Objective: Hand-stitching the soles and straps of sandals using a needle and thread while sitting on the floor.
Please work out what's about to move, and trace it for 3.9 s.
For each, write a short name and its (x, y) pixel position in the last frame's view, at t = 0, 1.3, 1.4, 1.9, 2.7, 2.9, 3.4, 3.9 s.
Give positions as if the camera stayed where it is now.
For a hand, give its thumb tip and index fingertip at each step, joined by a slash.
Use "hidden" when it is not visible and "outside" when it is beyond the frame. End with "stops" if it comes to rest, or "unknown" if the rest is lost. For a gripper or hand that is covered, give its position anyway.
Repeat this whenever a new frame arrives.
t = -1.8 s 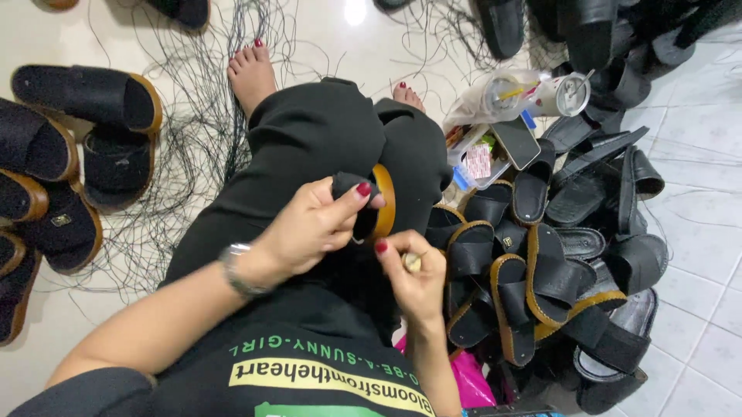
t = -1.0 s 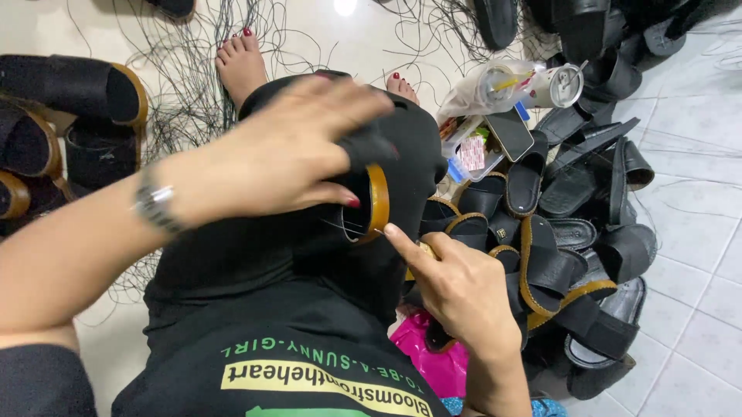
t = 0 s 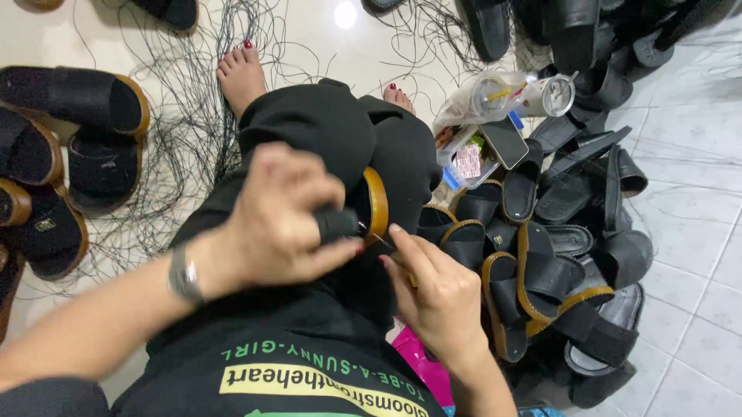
black sandal with tan sole: (370, 205) (372, 202) (371, 199) (380, 205) (372, 206) (375, 203) (379, 189) (381, 166)
wooden-handled stitching awl: (400, 255) (430, 269) (415, 270) (449, 265) (439, 258) (416, 256) (400, 228) (388, 219)
black stitching thread: (361, 227) (383, 253) (375, 246) (395, 253) (358, 228) (364, 242) (357, 207) (353, 209)
left hand: (358, 226)/(348, 207) (361, 235)/(367, 197) (361, 234)/(367, 196) (356, 240)/(342, 231) (324, 232)/(316, 220) (358, 236)/(334, 254) (355, 234)/(344, 232) (351, 205)/(332, 222)
right hand: (390, 257)/(390, 227) (386, 266)/(391, 264) (378, 260)/(383, 255) (418, 261)/(412, 262) (436, 240)/(447, 214) (378, 243)/(380, 246) (377, 210)/(405, 178) (382, 186)/(404, 146)

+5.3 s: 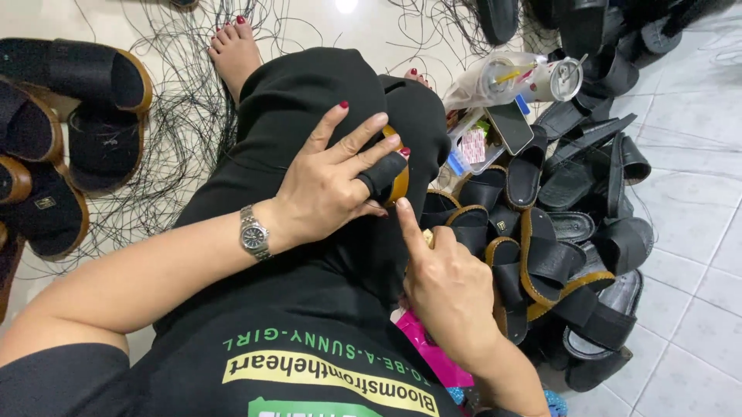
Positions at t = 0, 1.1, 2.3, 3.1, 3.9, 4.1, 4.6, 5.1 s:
black sandal with tan sole: (394, 176) (385, 173) (385, 172) (376, 170) (379, 173) (377, 175) (389, 179) (385, 166)
wooden-handled stitching awl: (427, 237) (404, 221) (374, 262) (414, 237) (429, 229) (429, 228) (426, 237) (407, 221)
black stitching thread: hidden (374, 204) (368, 210) (378, 208) (319, 178) (316, 171) hidden hidden
left hand: (380, 204)/(389, 167) (358, 221)/(366, 207) (341, 231)/(358, 201) (370, 194)/(326, 201) (112, 78)/(88, 81) (154, 87)/(96, 66) (375, 206)/(380, 167) (364, 211)/(342, 197)
right hand: (422, 249)/(409, 198) (407, 225)/(400, 210) (377, 238)/(373, 219) (381, 218)/(381, 222) (417, 251)/(403, 215) (419, 239)/(402, 200) (426, 254)/(409, 199) (405, 231)/(398, 197)

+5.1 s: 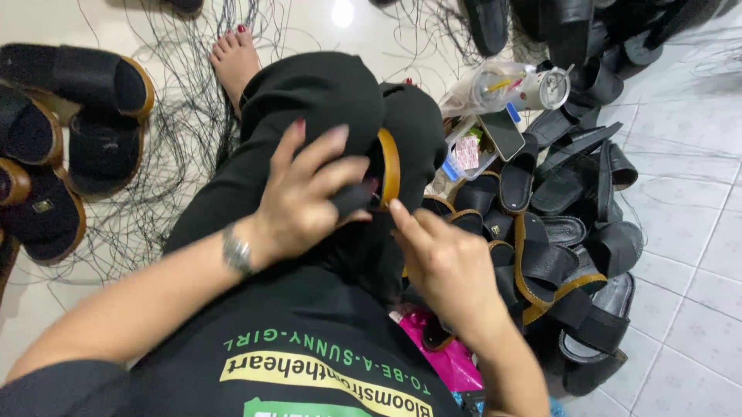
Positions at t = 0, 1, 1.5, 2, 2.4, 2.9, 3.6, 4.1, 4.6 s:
black sandal with tan sole: (383, 174) (383, 190) (381, 188) (374, 179) (384, 168) (380, 155) (383, 167) (387, 167) (398, 174)
wooden-handled stitching awl: (406, 227) (432, 269) (462, 255) (447, 241) (435, 230) (419, 216) (416, 256) (429, 232) (436, 241)
black stitching thread: hidden (394, 233) (409, 233) (310, 167) (310, 180) (356, 192) (376, 216) (314, 174) hidden
left hand: (363, 218)/(341, 205) (367, 223)/(370, 196) (378, 225)/(372, 201) (164, 96)/(148, 93) (358, 208)/(338, 189) (356, 230)/(329, 227) (370, 200)/(331, 209) (154, 104)/(101, 102) (377, 202)/(385, 176)
right hand: (404, 236)/(396, 203) (412, 267)/(407, 230) (427, 265)/(437, 272) (559, 232)/(563, 236) (469, 166)/(486, 126) (385, 199)/(399, 169) (378, 242)/(379, 231) (418, 245)/(404, 208) (433, 259)/(411, 205)

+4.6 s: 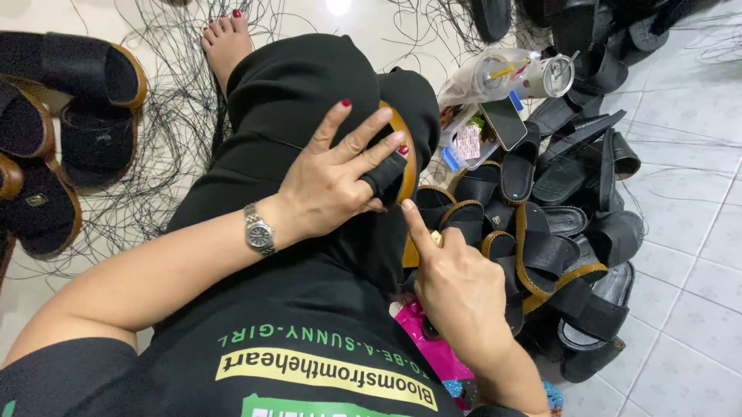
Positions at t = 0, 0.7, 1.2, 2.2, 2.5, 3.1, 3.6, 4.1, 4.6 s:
black sandal with tan sole: (398, 169) (400, 160) (388, 176) (389, 174) (388, 167) (380, 169) (381, 169) (382, 167) (388, 176)
wooden-handled stitching awl: (435, 237) (408, 210) (405, 232) (454, 249) (380, 257) (445, 249) (415, 242) (427, 228) (430, 238)
black stitching thread: hidden hidden (276, 188) (410, 230) (351, 216) (354, 181) (375, 209) (293, 160) (276, 146)
left hand: (376, 197)/(385, 170) (386, 191)/(389, 163) (362, 230)/(369, 228) (372, 217)/(370, 195) (336, 232)/(348, 203) (341, 206)/(318, 201) (369, 199)/(329, 206) (120, 96)/(74, 87) (373, 211)/(382, 171)
right hand: (431, 255)/(411, 200) (412, 234)/(401, 199) (406, 239)/(399, 217) (427, 250)/(424, 251) (360, 235)/(360, 215) (441, 230)/(456, 209) (381, 229)/(380, 232) (417, 245)/(401, 206) (427, 258)/(402, 205)

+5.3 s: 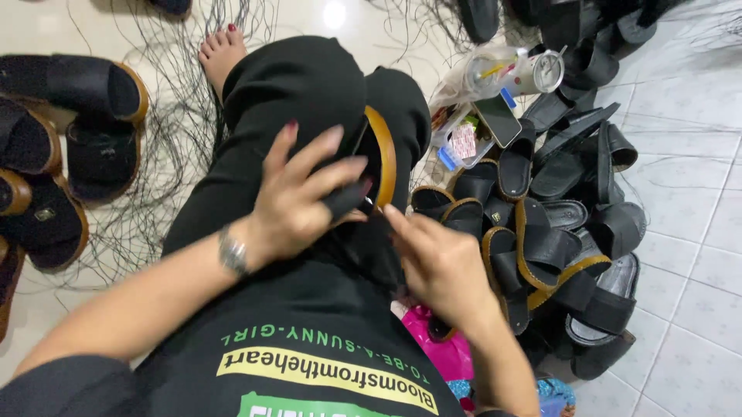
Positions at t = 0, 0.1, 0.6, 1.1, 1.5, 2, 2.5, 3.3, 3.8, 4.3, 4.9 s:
black sandal with tan sole: (377, 170) (372, 187) (386, 183) (381, 176) (383, 181) (390, 183) (377, 177) (368, 184) (378, 177) (375, 175) (393, 177)
wooden-handled stitching awl: (395, 222) (395, 247) (400, 231) (444, 270) (437, 277) (471, 263) (382, 272) (407, 249) (400, 284) (424, 232) (430, 244)
black stitching thread: (329, 230) (338, 242) (288, 186) (390, 243) (392, 248) (416, 246) (347, 231) (366, 230) (362, 251) (304, 181) (284, 157)
left hand: (363, 219)/(345, 200) (348, 237)/(334, 227) (363, 236)/(368, 222) (368, 222)/(375, 184) (366, 233)/(381, 192) (376, 231)/(383, 202) (323, 228)/(323, 216) (357, 229)/(335, 232) (365, 233)/(334, 228) (175, 126)/(114, 114) (376, 215)/(384, 184)
right hand: (405, 246)/(389, 211) (403, 256)/(393, 226) (410, 260)/(400, 228) (398, 273)/(403, 263) (393, 289)/(404, 266) (426, 259)/(428, 262) (378, 243)/(378, 236) (371, 240)/(376, 241) (374, 275)/(369, 267) (421, 249)/(397, 209) (422, 269)/(409, 209)

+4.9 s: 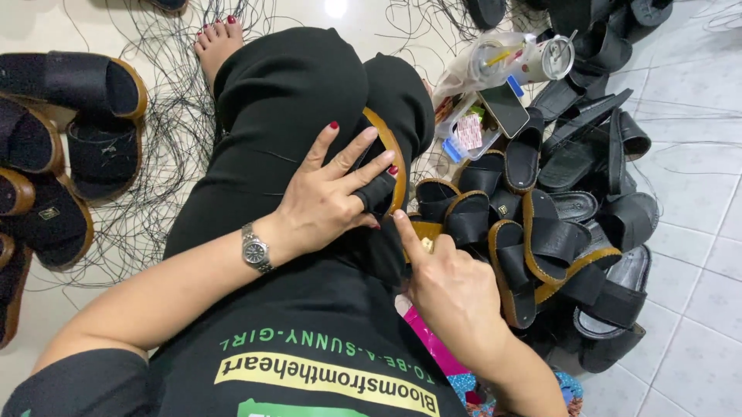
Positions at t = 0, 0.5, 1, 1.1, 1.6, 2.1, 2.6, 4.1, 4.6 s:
black sandal with tan sole: (387, 177) (374, 170) (375, 175) (378, 175) (370, 174) (370, 180) (375, 181) (377, 153) (373, 166)
wooden-handled stitching awl: (425, 244) (388, 220) (396, 228) (395, 228) (431, 267) (437, 275) (437, 270) (403, 195) (403, 245)
black stitching thread: (277, 159) (319, 190) (362, 223) (363, 217) (386, 238) (389, 251) (392, 244) hidden (366, 218)
left hand: (372, 216)/(379, 185) (364, 216)/(363, 187) (352, 230)/(364, 214) (355, 229)/(362, 213) (361, 227)/(368, 197) (360, 231)/(363, 193) (368, 232)/(368, 206) (353, 226)/(331, 219) (364, 202)/(324, 210)
right hand: (418, 269)/(404, 210) (396, 246)/(383, 208) (398, 240)/(391, 220) (398, 242)/(390, 221) (394, 269)/(394, 256) (393, 286)/(403, 274) (409, 264)/(419, 276) (380, 185)/(394, 141) (369, 227)/(369, 231)

